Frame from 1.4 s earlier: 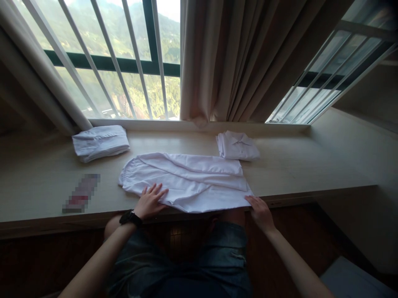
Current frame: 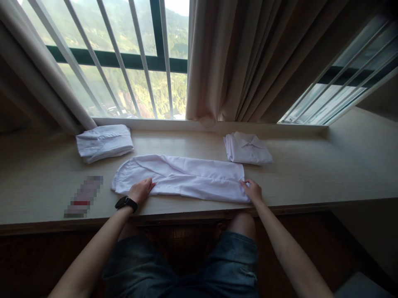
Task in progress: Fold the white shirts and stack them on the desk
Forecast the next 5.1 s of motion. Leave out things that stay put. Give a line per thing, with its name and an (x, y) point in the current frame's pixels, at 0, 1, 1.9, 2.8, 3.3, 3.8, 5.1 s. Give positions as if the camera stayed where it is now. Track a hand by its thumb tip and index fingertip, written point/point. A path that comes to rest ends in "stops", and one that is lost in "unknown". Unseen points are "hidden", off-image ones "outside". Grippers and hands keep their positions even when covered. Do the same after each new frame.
white collared shirt: (183, 179) (184, 187) (181, 186) (183, 186) (181, 184) stops
left hand: (155, 184)/(151, 187) (173, 177)/(178, 175) (171, 183)/(174, 178) (172, 183)/(173, 177) (193, 193)/(197, 185) (184, 185)/(185, 178) (169, 184)/(162, 191)

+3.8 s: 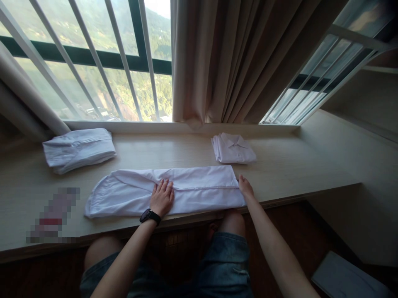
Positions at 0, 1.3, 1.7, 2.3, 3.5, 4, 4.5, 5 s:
white collared shirt: (171, 190) (168, 190) (170, 191) (172, 191) (151, 192) (149, 192) (147, 193) (146, 193)
left hand: (173, 190)/(174, 182) (157, 190)/(150, 198) (128, 201)/(119, 209) (177, 193)/(176, 183) (176, 197)/(175, 186) (173, 196)/(176, 189) (160, 203)/(158, 199) (162, 198)/(160, 202)

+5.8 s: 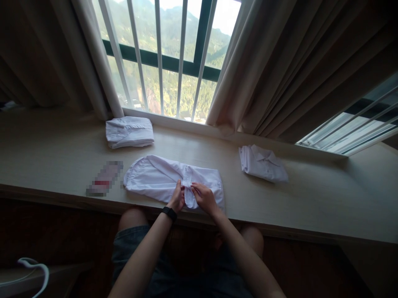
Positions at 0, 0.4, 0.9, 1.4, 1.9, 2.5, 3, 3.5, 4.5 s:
left hand: (183, 179)/(189, 187) (193, 178)/(192, 180) (196, 186)/(193, 184) (190, 176)/(186, 171) (190, 169)/(187, 167) (197, 173)/(192, 174) (188, 166)/(185, 165) (190, 172)/(190, 167) (137, 190)/(133, 188)
right hand: (192, 190)/(188, 187) (206, 185)/(206, 175) (211, 171)/(210, 167) (215, 169)/(216, 167) (218, 169)/(218, 171) (220, 168)/(220, 170) (217, 167)/(217, 169) (194, 191)/(196, 179) (187, 192)/(186, 181)

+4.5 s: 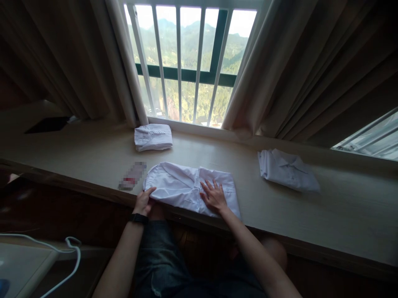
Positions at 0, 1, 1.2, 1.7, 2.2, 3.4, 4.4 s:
white collared shirt: (190, 188) (219, 189) (222, 189) (219, 189) (222, 192) (215, 200) (218, 192)
left hand: (157, 187)/(154, 185) (254, 214)/(251, 199) (231, 211)/(233, 193) (199, 208)/(208, 200) (208, 221)/(211, 204) (195, 199)/(193, 194) (200, 187)/(194, 174)

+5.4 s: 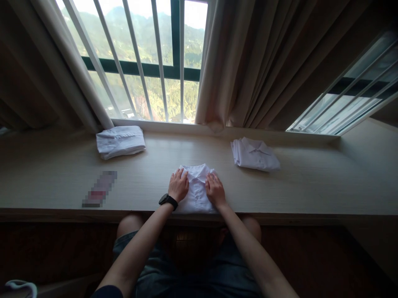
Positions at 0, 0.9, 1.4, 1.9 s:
left hand: (188, 180)/(188, 173) (197, 185)/(199, 176) (192, 183)/(190, 172) (197, 191)/(198, 178)
right hand: (206, 183)/(205, 176) (198, 183)/(199, 174) (199, 186)/(200, 176) (199, 191)/(200, 179)

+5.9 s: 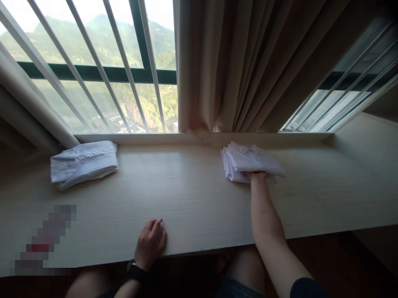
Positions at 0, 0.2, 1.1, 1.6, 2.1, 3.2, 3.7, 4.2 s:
white collared shirt: (84, 161) (84, 161) (84, 161) (84, 161) hidden (110, 216) (114, 222) (129, 164)
left hand: (162, 229)/(163, 220) (161, 229)/(163, 222) (159, 232)/(161, 228) (92, 178)/(92, 179) unknown
right hand: (265, 159)/(255, 153) (265, 175)/(264, 172) (223, 196)/(225, 188) (221, 195)/(222, 189) (221, 195)/(222, 188) (63, 201)/(104, 184) unknown

